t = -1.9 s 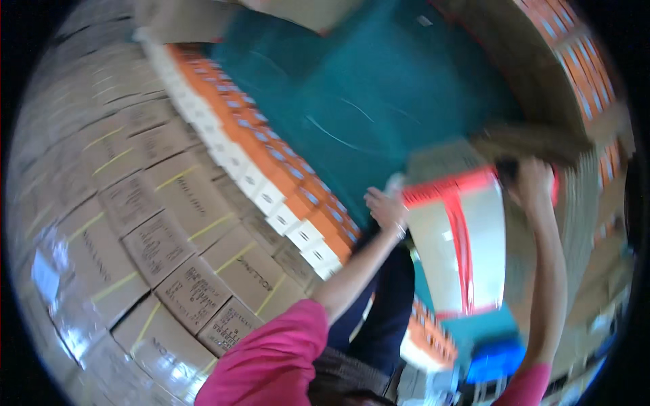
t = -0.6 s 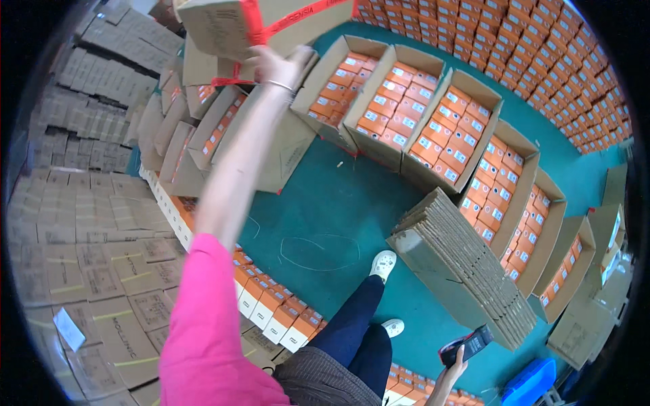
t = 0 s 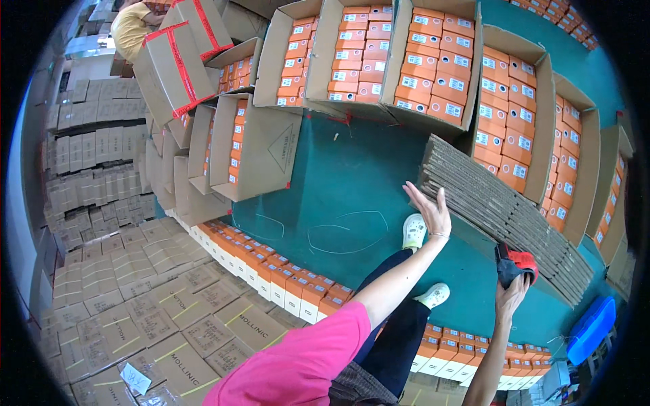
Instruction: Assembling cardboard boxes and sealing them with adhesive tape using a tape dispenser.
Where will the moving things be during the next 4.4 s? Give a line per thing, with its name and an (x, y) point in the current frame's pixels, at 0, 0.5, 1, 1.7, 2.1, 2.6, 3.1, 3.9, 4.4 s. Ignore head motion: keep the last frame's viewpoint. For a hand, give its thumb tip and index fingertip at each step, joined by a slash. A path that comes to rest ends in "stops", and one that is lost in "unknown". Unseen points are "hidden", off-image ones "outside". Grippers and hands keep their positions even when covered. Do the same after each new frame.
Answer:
black and red tape dispenser: (515, 265) (495, 294) (464, 321) (517, 286) (462, 317) (422, 290) (410, 287) (484, 328) (450, 366)
brown cardboard box: hidden (450, 269) (420, 296) (428, 280) (430, 289) (426, 282) (426, 282) (423, 283) (417, 265)
left hand: (442, 187)/(404, 182) (425, 264)/(401, 234) (391, 272)/(391, 245) (415, 282)/(382, 251) (410, 290)/(414, 265) (403, 271)/(409, 263) (361, 244)/(358, 241) (376, 248)/(364, 233) (461, 359)/(462, 357)
right hand: (503, 281)/(513, 268) (480, 310)/(494, 300) (445, 326)/(459, 321) (497, 306)/(506, 302) (450, 328)/(465, 317) (416, 305)/(429, 301) (403, 300)/(422, 302) (472, 333)/(483, 341) (439, 378)/(448, 372)

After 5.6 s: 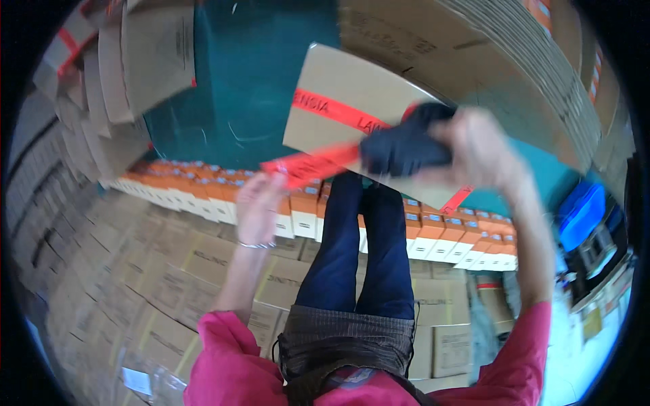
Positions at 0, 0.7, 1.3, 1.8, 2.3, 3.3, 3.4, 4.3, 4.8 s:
black and red tape dispenser: (406, 145) (460, 102) (457, 214) (486, 190) (524, 101) (513, 143) (519, 148) (472, 171) (577, 167)
brown cardboard box: hidden hidden hidden hidden (480, 34) (447, 112) (450, 122) (425, 171) (429, 151)
left hand: (275, 180)/(273, 173) (328, 112)/(295, 87) unknown
right hand: (424, 177)/(443, 145) (446, 111)/(460, 110) (452, 219)/(453, 221) (477, 204)/(477, 198) (518, 123)/(529, 106) (506, 167)/(517, 154) (511, 170)/(522, 159) (460, 187)/(476, 176) (550, 183)/(552, 176)

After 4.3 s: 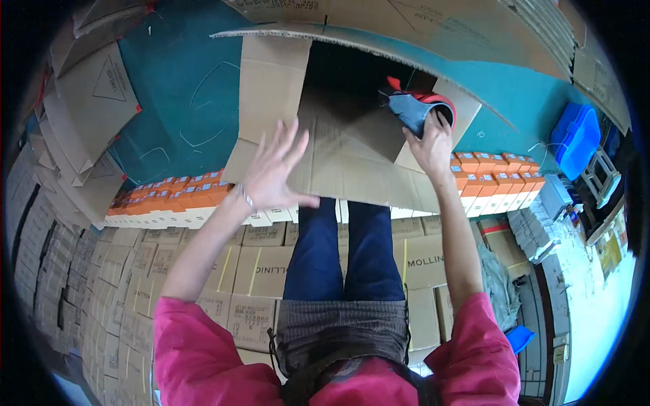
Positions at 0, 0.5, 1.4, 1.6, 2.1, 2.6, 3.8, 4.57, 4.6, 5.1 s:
black and red tape dispenser: (418, 109) (547, 71) (333, 119) (350, 123) (312, 106) (465, 144) (404, 189) (321, 19) (292, 7) (412, 25)
brown cardboard box: (345, 122) (347, 99) (333, 88) (333, 88) (351, 94) (346, 106) (364, 96) (364, 96) (364, 96) (296, 102)
left hand: (315, 205)/(308, 133) (329, 116)/(264, 81) (304, 100)/(310, 93) (294, 94)/(294, 96) (235, 78)/(232, 76) (245, 78)/(214, 70) (463, 57)/(473, 35) (219, 181)/(226, 173) (220, 182)/(226, 175) (251, 110)/(226, 104)
right hand: (409, 130)/(425, 113) (516, 97)/(518, 90) (334, 146)/(352, 131) (354, 148)/(368, 135) (307, 125)/(343, 118) (454, 155)/(474, 160) (392, 189)/(395, 204) (341, 55)/(347, 22) (316, 17)/outside (388, 34)/(415, 33)

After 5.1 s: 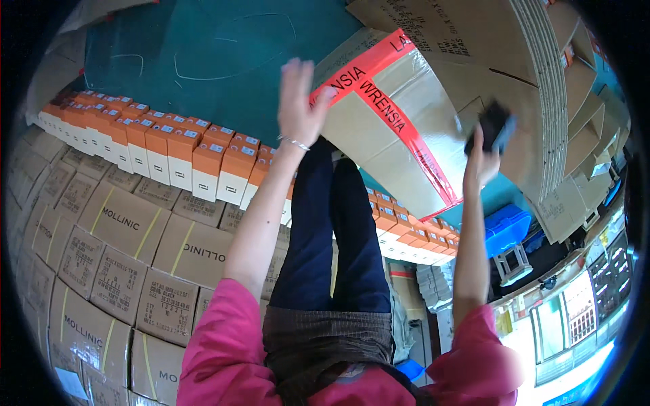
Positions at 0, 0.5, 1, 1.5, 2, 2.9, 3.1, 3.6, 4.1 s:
black and red tape dispenser: (492, 130) (432, 217) (434, 213) (529, 178) (516, 167) (467, 216) (439, 194) (522, 213) (444, 175)
brown cardboard box: (391, 122) (490, 228) hidden hidden hidden hidden hidden hidden hidden
brown cardboard box: hidden hidden hidden hidden (488, 101) (410, 147) (392, 139) (411, 140) (408, 126)
left hand: (333, 91)/(307, 64) (197, 209)/(165, 180) unknown
right hand: (478, 126)/(484, 131) (439, 217)/(429, 209) (431, 216)/(426, 213) (513, 183)/(527, 181) (504, 181)/(517, 172) (448, 218)/(459, 221) (417, 205)/(430, 202) (497, 223)/(500, 213) (431, 188)/(445, 181)

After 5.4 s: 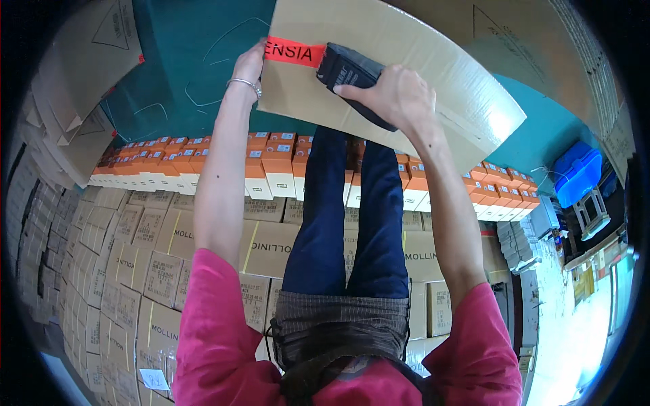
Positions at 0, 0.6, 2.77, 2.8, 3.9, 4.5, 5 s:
black and red tape dispenser: (352, 76) (492, 152) outside outside (515, 252) (602, 144) (552, 63)
brown cardboard box: (391, 76) (378, 89) (379, 73) (389, 68) hidden hidden hidden
left hand: (265, 36)/(275, 40) (269, 38)/(238, 29) (283, 97)/(287, 97) (296, 86)/(301, 87) unknown
right hand: (343, 95)/(384, 94) (481, 160)/(495, 170) outside outside (539, 254)/(536, 227) (590, 164)/(586, 136) (547, 91)/(560, 73)

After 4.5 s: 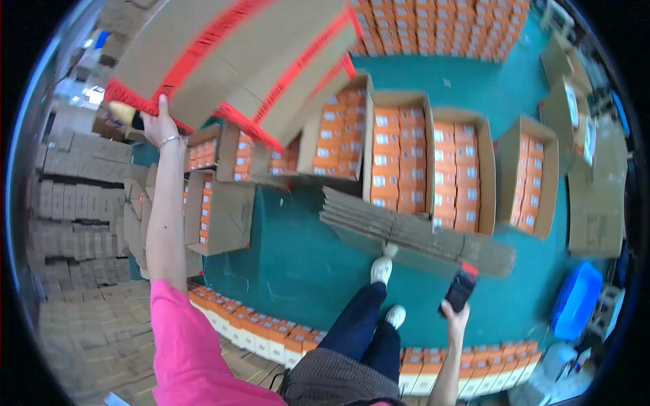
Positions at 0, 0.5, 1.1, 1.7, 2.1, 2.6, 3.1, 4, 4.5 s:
black and red tape dispenser: (460, 289) (447, 266) (448, 286) (409, 306) (432, 304) (418, 309) (371, 305) (366, 300) (449, 324)
brown cardboard box: (198, 51) (276, 101) stops
brown cardboard box: hidden (405, 251) (392, 284) (375, 309) (371, 301) (379, 296) (376, 293) (386, 297) (381, 304)
left hand: (158, 94)/(144, 105) (362, 222)/(337, 222) (344, 280)/(318, 260) (357, 306)/(350, 280) (356, 329)/(358, 301) (361, 303)/(336, 290) (348, 291)/(350, 283) (334, 280)/(332, 277) (329, 279)/(313, 268)
right hand: (444, 304)/(449, 293) (447, 282)/(452, 268) (444, 301)/(452, 291) (403, 317)/(412, 308) (422, 325)/(429, 312) (415, 323)/(420, 314) (368, 319)/(379, 312) (361, 309)/(380, 310) (439, 329)/(453, 334)

